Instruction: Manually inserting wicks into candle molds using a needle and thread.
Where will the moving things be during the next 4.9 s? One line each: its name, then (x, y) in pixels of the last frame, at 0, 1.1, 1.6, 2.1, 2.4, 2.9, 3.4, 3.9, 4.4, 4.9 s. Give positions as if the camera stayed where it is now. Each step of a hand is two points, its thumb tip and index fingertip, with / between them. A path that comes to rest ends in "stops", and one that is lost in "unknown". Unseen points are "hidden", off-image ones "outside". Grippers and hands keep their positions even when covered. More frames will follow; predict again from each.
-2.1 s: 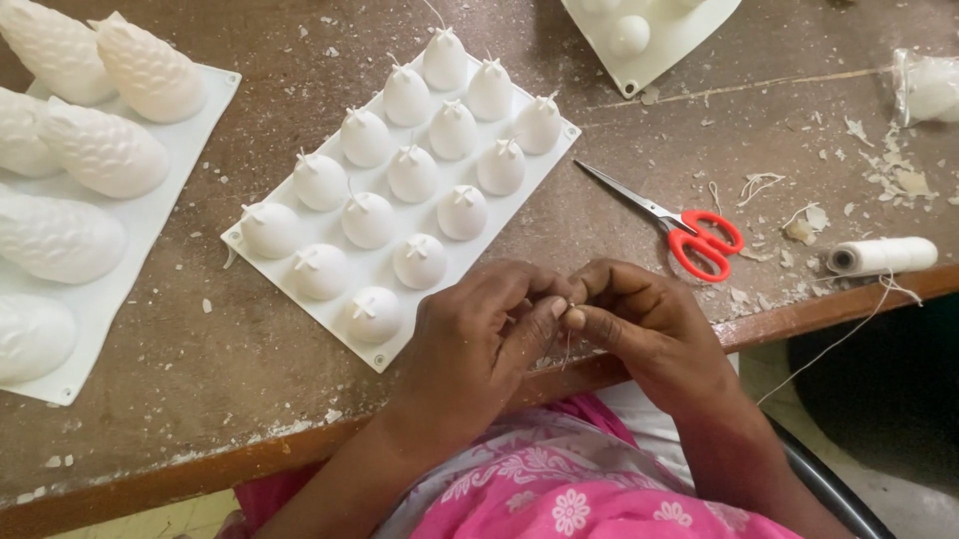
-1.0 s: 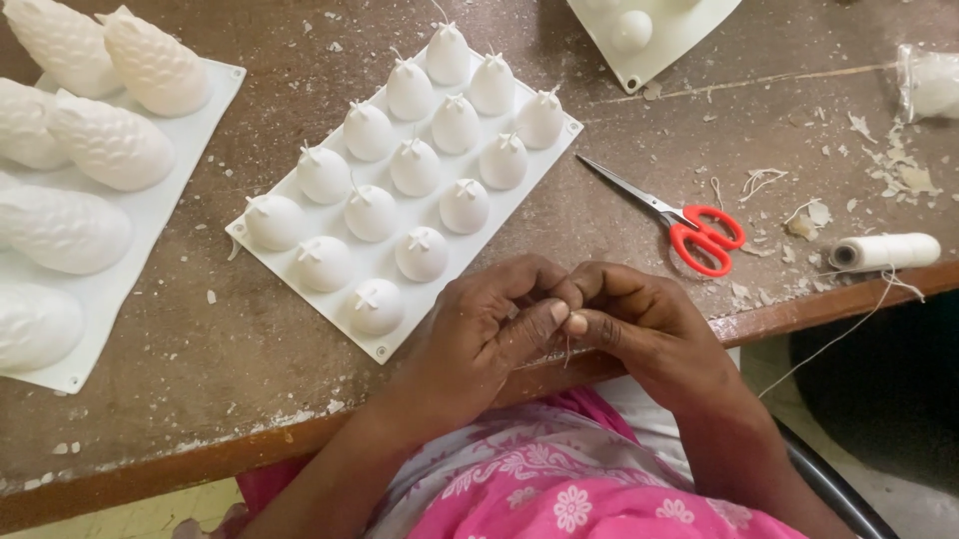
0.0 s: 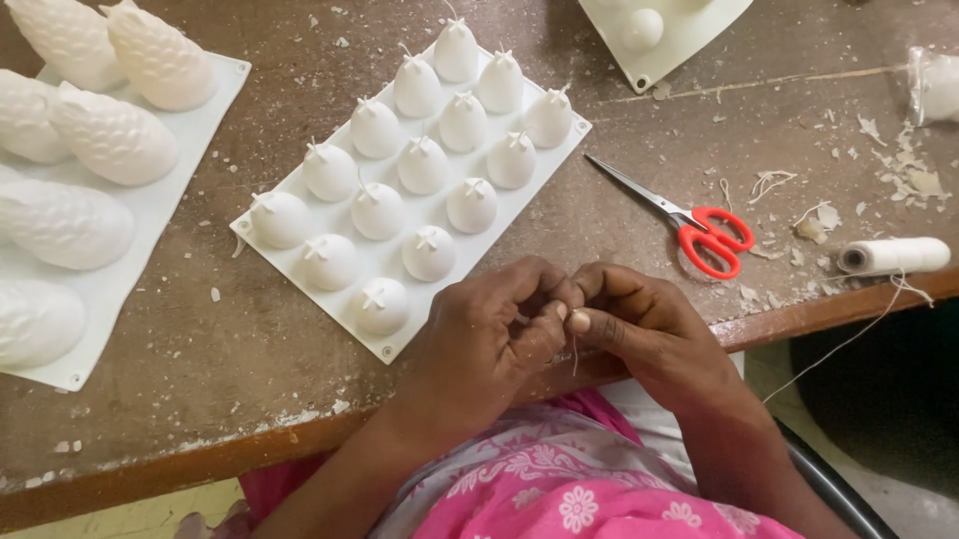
long metal needle: hidden (567, 327) (496, 254) (519, 257) (480, 274) (402, 271) (387, 260) (358, 269) (401, 295) (389, 373)
short white wick thread: (574, 347) (571, 332) (552, 342) (528, 355) (486, 380) (398, 357) (392, 357) (386, 356) (414, 390) (443, 425)
left hand: (564, 313)/(558, 299) (535, 312)/(542, 304) (512, 299)/(501, 296) (532, 311)/(520, 306) (492, 339)/(471, 333) (417, 319)/(400, 306) (414, 303)/(395, 299) (390, 303)/(372, 303) (420, 333)/(409, 333) (422, 410)/(411, 406)
right hand: (578, 313)/(567, 309) (588, 335)/(591, 335) (587, 394)/(606, 364) (520, 286)/(511, 298) (500, 288)/(501, 297) (550, 305)/(558, 303) (588, 318)/(597, 310) (612, 287)/(620, 271) (618, 442)/(622, 395) (464, 419)/(456, 371)

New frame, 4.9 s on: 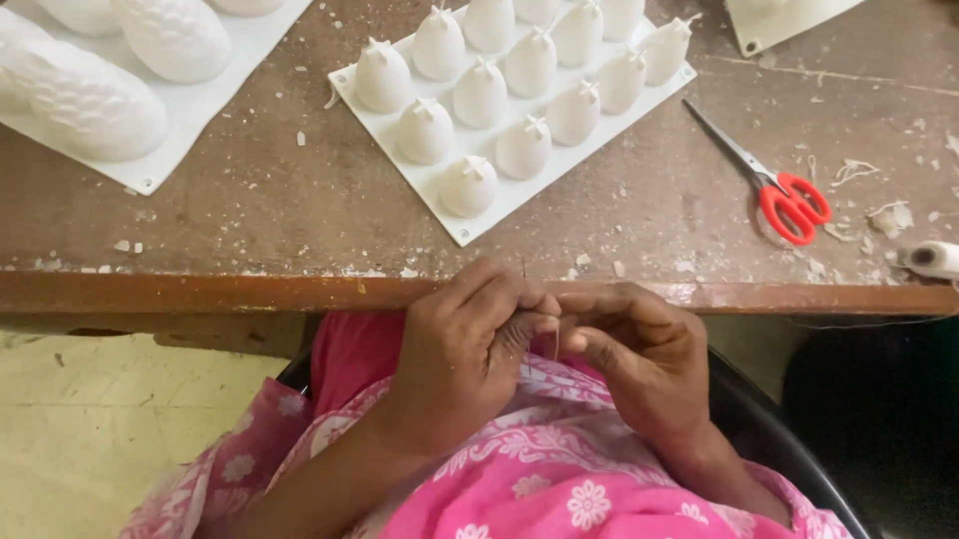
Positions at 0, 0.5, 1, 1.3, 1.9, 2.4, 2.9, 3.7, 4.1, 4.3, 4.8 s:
long metal needle: (524, 273) (548, 286) (574, 338) (580, 335) (588, 340) (588, 338) (588, 338) (578, 340) (572, 340) (570, 341) (574, 348)
short white wick thread: (557, 338) (569, 343) (578, 339) (592, 331) (599, 331) (598, 333) (597, 333) (582, 339) (575, 341) stops
left hand: (551, 315)/(544, 307) (569, 329)/(558, 317) (570, 337)/(565, 328) (574, 360)/(543, 296) (577, 370)/(560, 309) (580, 374)/(567, 319) (576, 376)/(567, 322) (572, 367)/(577, 332) (570, 351)/(554, 335) (567, 342)/(552, 326) (572, 343)/(558, 331)
right hand: (570, 341)/(564, 296) (572, 349)/(569, 340) (589, 349)/(585, 341) (601, 341)/(601, 331) (608, 337)/(606, 331) (609, 339)/(606, 333) (607, 342)/(604, 331) (590, 351)/(584, 338) (582, 356)/(574, 340) (583, 355)/(572, 343) (575, 358)/(567, 343)

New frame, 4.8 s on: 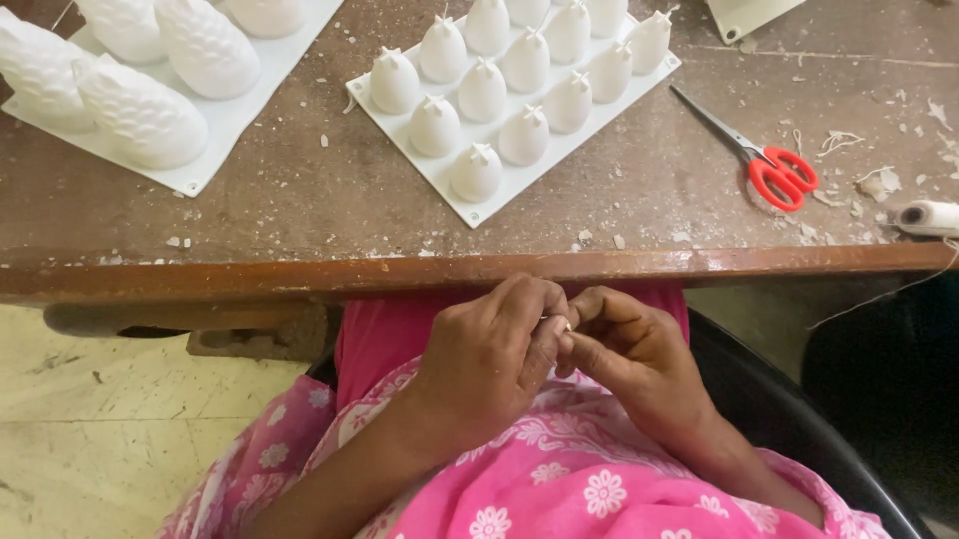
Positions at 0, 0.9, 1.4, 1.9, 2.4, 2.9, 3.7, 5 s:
long metal needle: (566, 329) (560, 358) (567, 343) (571, 309) (565, 306) (564, 289) (514, 129) (456, 100)
short white wick thread: (568, 328) (562, 318) (575, 308) (578, 294) (577, 301) (606, 282) (556, 106) (502, 86)
left hand: (563, 321)/(549, 311) (542, 292)/(527, 279) (562, 320)/(545, 303) (563, 340)/(548, 295) (557, 336)/(540, 292) (507, 294)/(491, 256) (488, 172)/(470, 169) (451, 145)/(430, 139)
right hand: (569, 342)/(562, 328) (586, 330)/(579, 329) (595, 322)/(593, 316) (592, 321)/(588, 315) (636, 301)/(628, 271) (613, 259)/(610, 252) (559, 92)/(570, 92) (498, 64)/(508, 62)

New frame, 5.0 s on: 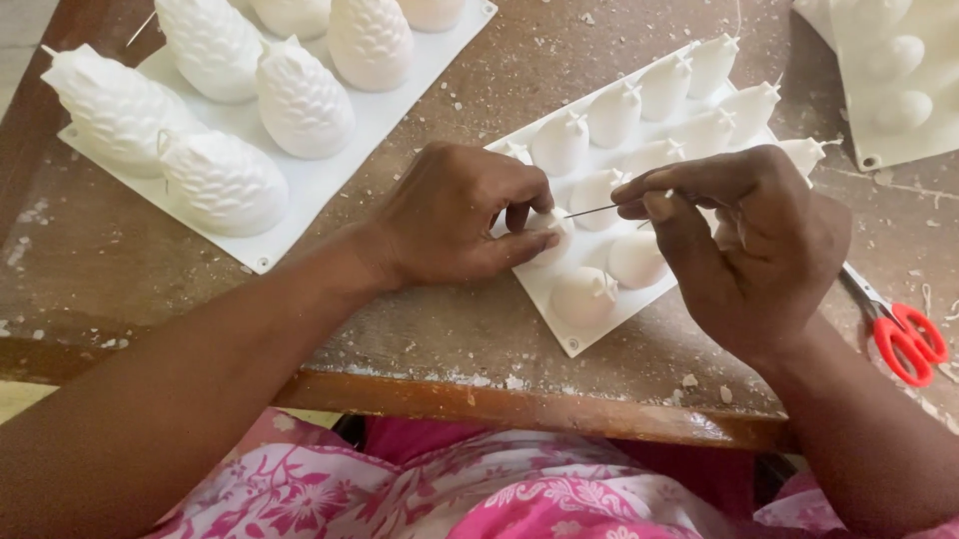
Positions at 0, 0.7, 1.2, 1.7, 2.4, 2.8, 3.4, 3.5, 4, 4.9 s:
white silicone egg-shaped candle mold: (637, 177) (637, 177) (637, 177) (630, 171) (643, 177) (652, 167) (645, 162) (650, 156) stops
long metal needle: (595, 210) (591, 211) (589, 210) (571, 208) (557, 131) (544, 131) (535, 111) (527, 111) stops
short white wick thread: (656, 207) (652, 207) (652, 199) (613, 153) (570, 102) (550, 97) (517, 88) (512, 87) (510, 91) (495, 83)
left hand: (559, 235)/(533, 221) (559, 229)/(532, 223) (558, 229)/(533, 222) (555, 227)/(526, 219) (544, 171)/(524, 173) (536, 151)/(523, 165) (525, 133)/(522, 154) (526, 129)/(523, 151) (531, 139)/(525, 159) (542, 145)/(534, 158)
right hand: (658, 184)/(669, 183) (660, 182)/(665, 180) (654, 177)/(662, 178) (604, 184)/(617, 177) (677, 325)/(673, 330) (600, 281)/(605, 270) (587, 195)/(579, 174) (568, 202)/(575, 169) (578, 198)/(567, 181) (588, 185)/(586, 173)

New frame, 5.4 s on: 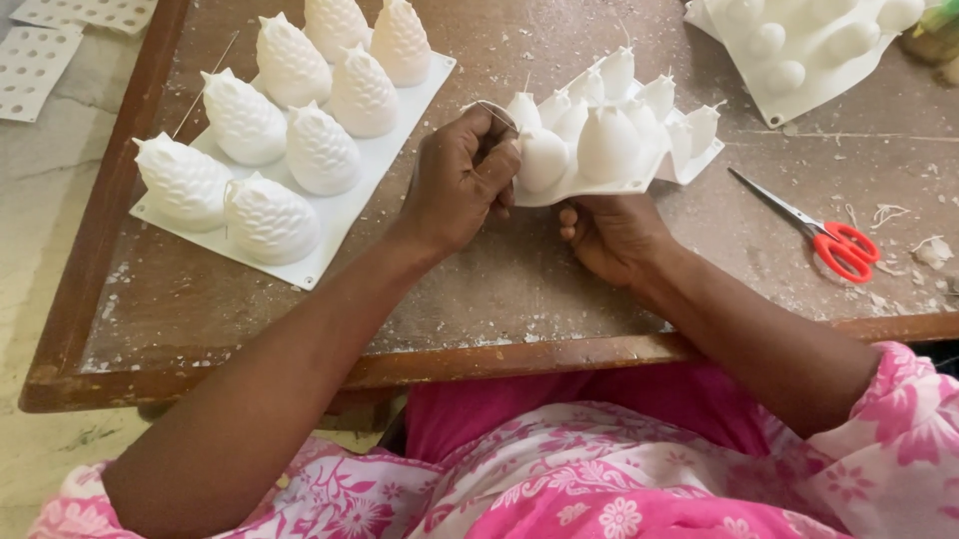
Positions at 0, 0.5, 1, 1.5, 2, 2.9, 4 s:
white silicone egg-shaped candle mold: (607, 135) (607, 136) (607, 134) (612, 142) (614, 139) (619, 150) (611, 157)
long metal needle: (505, 120) (503, 117) (510, 98) (515, 130) (500, 126) (520, 139) hidden
short white wick thread: (479, 103) (480, 98) (494, 62) (486, 102) (469, 110) (507, 134) hidden
left hand: (520, 143)/(515, 155) (521, 142)/(510, 153) (522, 132)/(507, 130) (528, 153)/(521, 155) (525, 156)/(514, 151) (525, 163)/(511, 164) (518, 164)/(503, 168)
right hand: (561, 169)/(556, 160) (556, 171)/(552, 160) (550, 179)/(545, 170) (568, 161)/(554, 165) (563, 173)/(562, 167) (580, 196)/(553, 189) (575, 257)/(569, 262)

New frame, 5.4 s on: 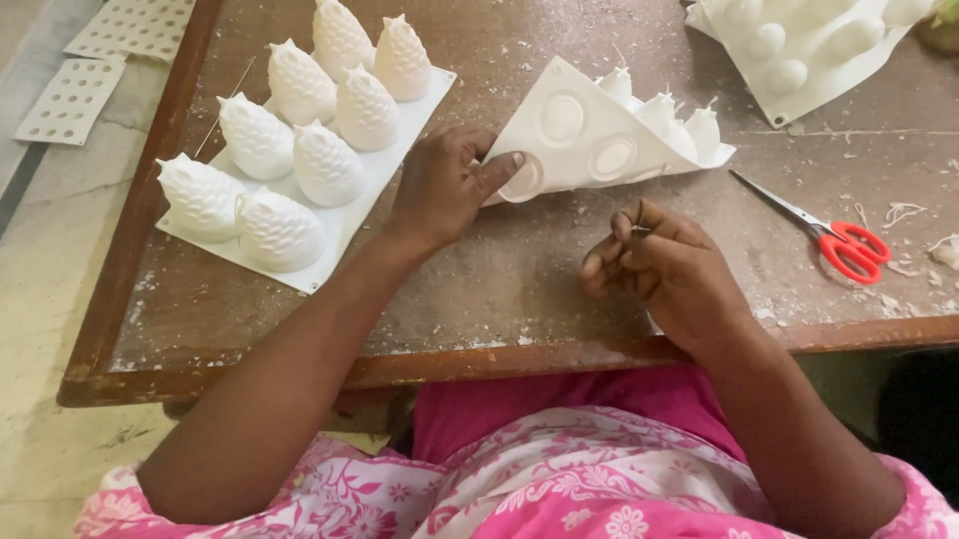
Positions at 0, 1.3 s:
left hand: (527, 161)/(510, 166) (560, 186)/(532, 186)
right hand: (630, 249)/(623, 239) (554, 261)/(557, 201)

